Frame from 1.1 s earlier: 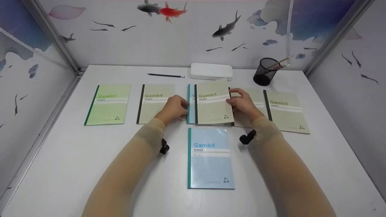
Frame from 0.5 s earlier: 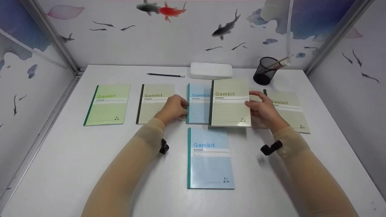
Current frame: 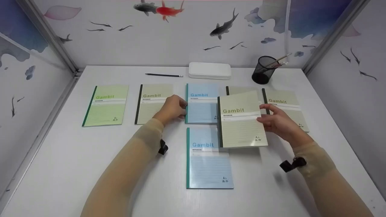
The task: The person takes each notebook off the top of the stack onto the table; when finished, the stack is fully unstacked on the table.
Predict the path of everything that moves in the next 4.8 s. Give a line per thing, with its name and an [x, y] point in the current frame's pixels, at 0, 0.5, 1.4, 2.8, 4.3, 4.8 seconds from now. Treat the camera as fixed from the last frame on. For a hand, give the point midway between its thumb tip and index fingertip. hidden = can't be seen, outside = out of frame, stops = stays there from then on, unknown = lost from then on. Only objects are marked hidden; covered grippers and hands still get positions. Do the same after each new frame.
beige Gambit notebook: [242, 119] [252, 142] [257, 156] stops
left hand: [190, 109] [190, 109] [189, 109] [189, 104] [191, 97] [188, 95]
right hand: [259, 113] [269, 134] [275, 154] [224, 106] stops

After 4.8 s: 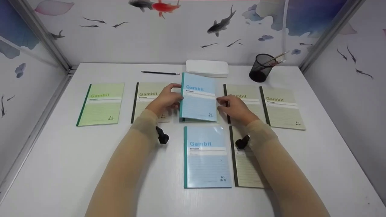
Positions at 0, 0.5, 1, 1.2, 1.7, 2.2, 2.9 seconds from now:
blue Gambit notebook: [199, 97] [191, 99] [171, 118] [160, 131] [150, 151] [151, 155] [152, 156]
left hand: [185, 93] [176, 95] [155, 115] [145, 126] [134, 144] [135, 150] [137, 154]

